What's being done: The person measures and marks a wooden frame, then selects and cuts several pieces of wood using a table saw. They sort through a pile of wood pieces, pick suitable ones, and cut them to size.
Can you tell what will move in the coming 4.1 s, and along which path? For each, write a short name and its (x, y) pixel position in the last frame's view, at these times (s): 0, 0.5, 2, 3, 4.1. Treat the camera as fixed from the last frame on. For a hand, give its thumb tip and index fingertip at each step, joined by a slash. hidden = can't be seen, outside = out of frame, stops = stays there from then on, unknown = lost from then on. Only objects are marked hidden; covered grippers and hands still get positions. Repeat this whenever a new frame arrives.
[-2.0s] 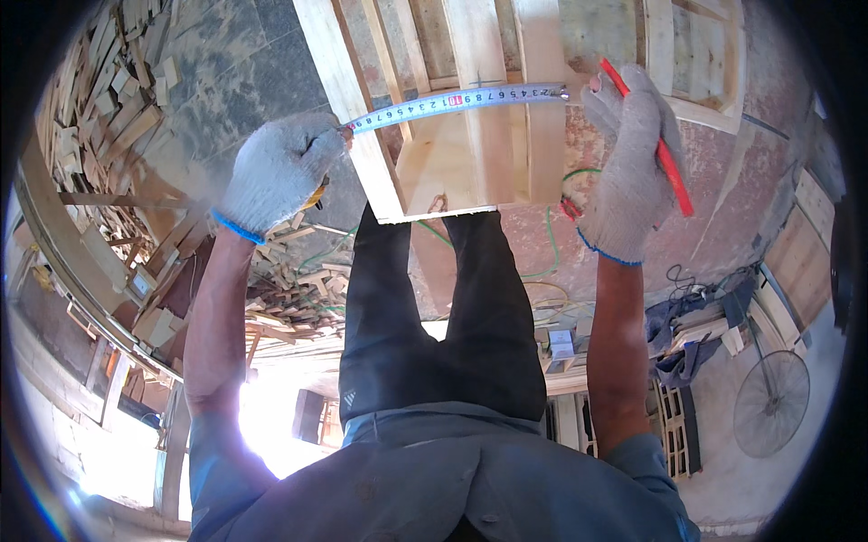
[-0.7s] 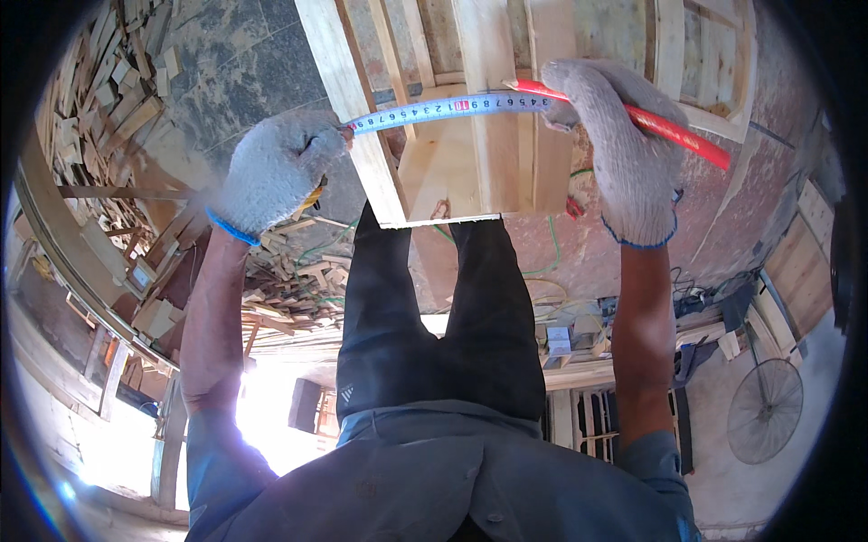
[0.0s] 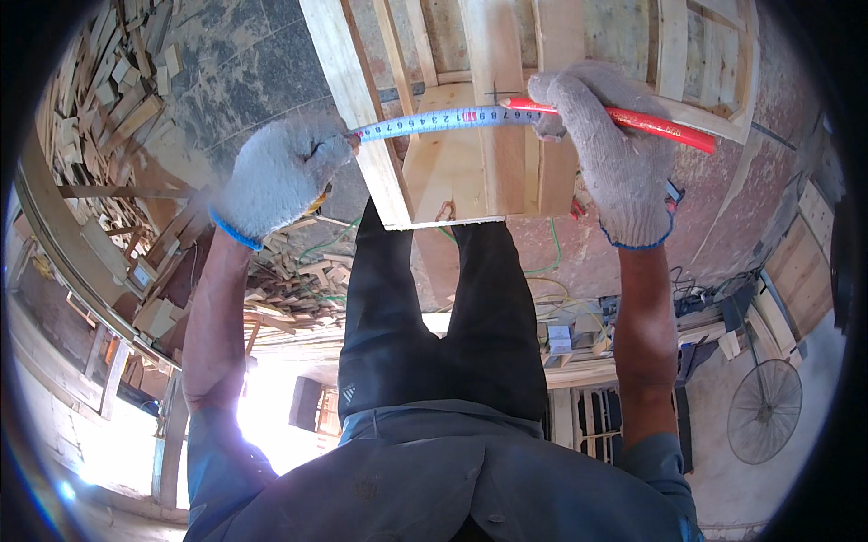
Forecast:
yellow tape measure: (316, 198) (320, 206) outside hidden hidden
red carpenter pencil: (613, 119) (604, 122) (625, 140) hidden hidden
left hand: (349, 144)/(338, 153) (351, 151)/(336, 162) outside unknown
right hand: (553, 91)/(544, 84) (545, 95)/(537, 82) (616, 99)/(602, 100) unknown

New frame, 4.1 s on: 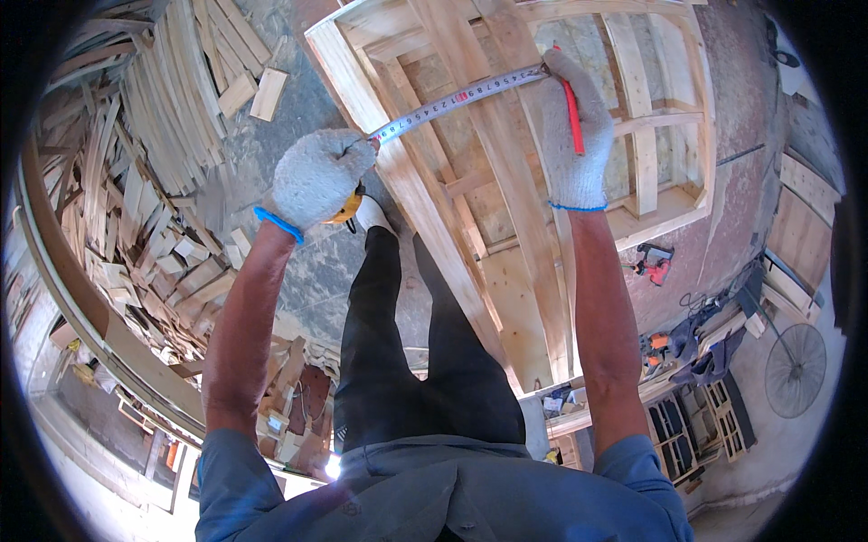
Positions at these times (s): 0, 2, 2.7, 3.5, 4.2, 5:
yellow tape measure: (343, 207) (341, 213) (388, 280) (399, 343) (354, 361) (247, 429)
red carpenter pencil: (571, 108) (576, 63) (574, 65) (478, 276) (340, 344) (238, 424)
left hand: (374, 148)/(366, 164) (370, 150)/(361, 164) (415, 231)/(405, 238) (409, 293)/(423, 304) (326, 332)/(338, 324) (243, 428)/(244, 429)
right hand: (547, 84)/(550, 62) (527, 52)/(523, 66) (527, 52)/(516, 51) (468, 264)/(448, 246) (317, 349)/(305, 327) (294, 404)/(288, 389)

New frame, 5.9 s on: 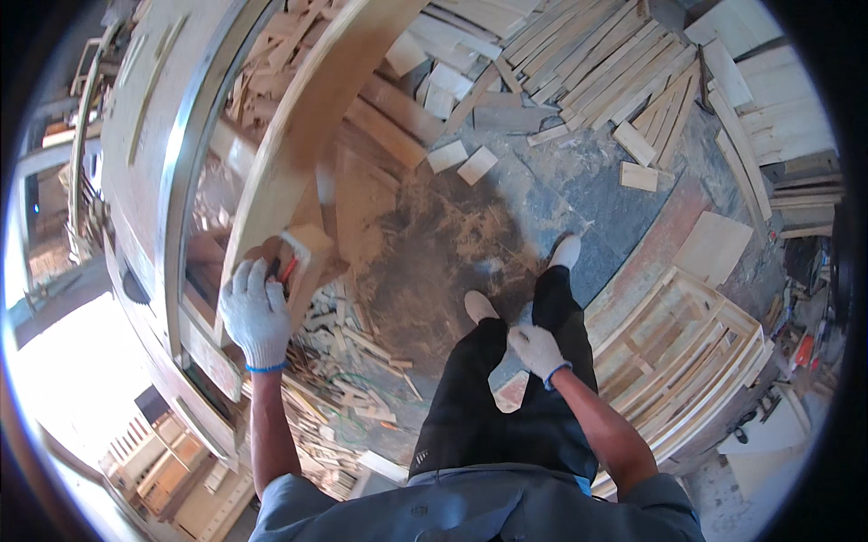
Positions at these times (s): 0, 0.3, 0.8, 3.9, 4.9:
wide curved wooden plank: hidden hidden hidden outside (448, 8)
left hand: (270, 286)/(259, 264) (322, 162)/(313, 121) (347, 19)/outside unknown
right hand: (512, 334)/(512, 335) (509, 339)/(508, 338) (603, 221)/(599, 235) outside (470, 66)/(472, 66)

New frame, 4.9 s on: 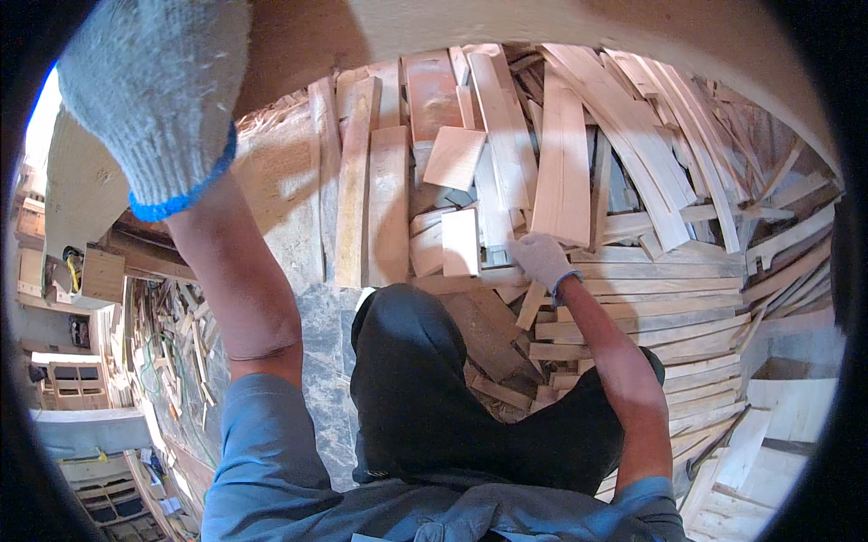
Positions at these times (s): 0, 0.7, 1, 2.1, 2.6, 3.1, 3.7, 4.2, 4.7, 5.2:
wide curved wooden plank: (563, 156) (581, 188) stops
narrow pale wooden plank: (502, 129) (507, 111) (480, 141) (412, 261) stops
rectangular wooden board with staples: hidden hidden hidden hidden hidden hidden (426, 39) (401, 11) (459, 163) (570, 320)
right hand: (514, 246)/(518, 248) (503, 183)/(520, 165) (507, 225)/(513, 193) (495, 195)/(505, 189) (481, 185)/(499, 170) (483, 182)/(498, 168) (488, 179)/(502, 171) (490, 175)/(500, 172) (502, 168)/(503, 172) (646, 303)/(621, 289)

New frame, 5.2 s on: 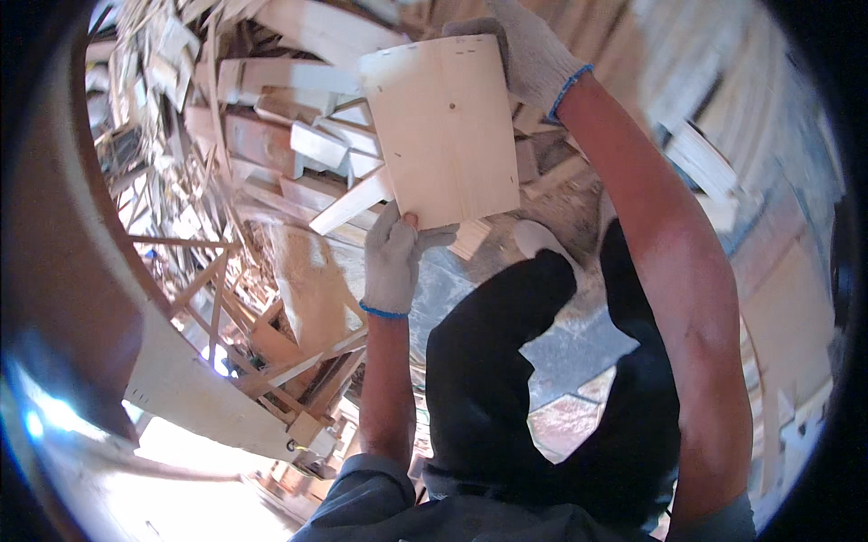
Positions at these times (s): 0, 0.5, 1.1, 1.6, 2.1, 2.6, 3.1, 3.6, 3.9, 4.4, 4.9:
rectangular wooden board with staples: (442, 131) (718, 370) (738, 492) (739, 483) (740, 481) (740, 489) outside (709, 536) (708, 532) (723, 484) (681, 447)
left hand: (408, 213)/(422, 194) (650, 382)/(656, 349) (744, 486)/(747, 472) (742, 487)/(752, 471) (738, 491)/(749, 474) (730, 505)/(742, 485) outside outside outside (681, 524)/(693, 510) (636, 480)/(639, 467)
right hand: (479, 6)/(449, 37) (759, 374)/(752, 356) (730, 509)/(733, 500) (737, 489)/(740, 479) (737, 487)/(739, 476) (737, 495)/(740, 484) (729, 522)/(742, 510) (735, 514)/(749, 500) (738, 510)/(751, 493) (747, 470)/(753, 448) (724, 446)/(713, 423)

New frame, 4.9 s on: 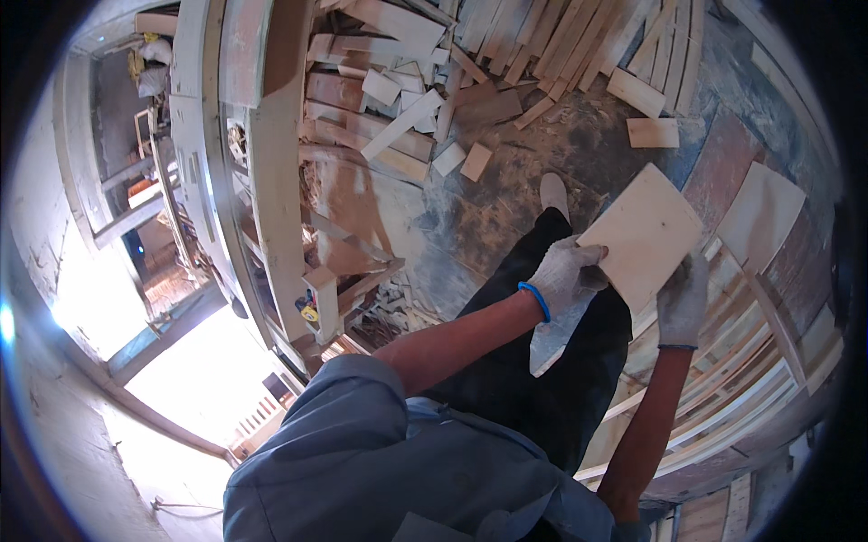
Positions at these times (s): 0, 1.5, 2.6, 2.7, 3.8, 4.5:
rectangular wooden board with staples: (643, 237) (515, 206) (372, 338) (370, 341) (266, 316) (263, 319)
left hand: (601, 247)/(604, 246) (511, 251)/(521, 244) (371, 350)/(384, 333) (372, 351)/(383, 337) (360, 301)/(358, 299) (368, 322)/(370, 314)
right hand: (698, 255)/(679, 242) (551, 202)/(555, 212) (395, 352)/(376, 346) (393, 348)/(372, 341) (248, 330)/(257, 316) (247, 308)/(256, 303)

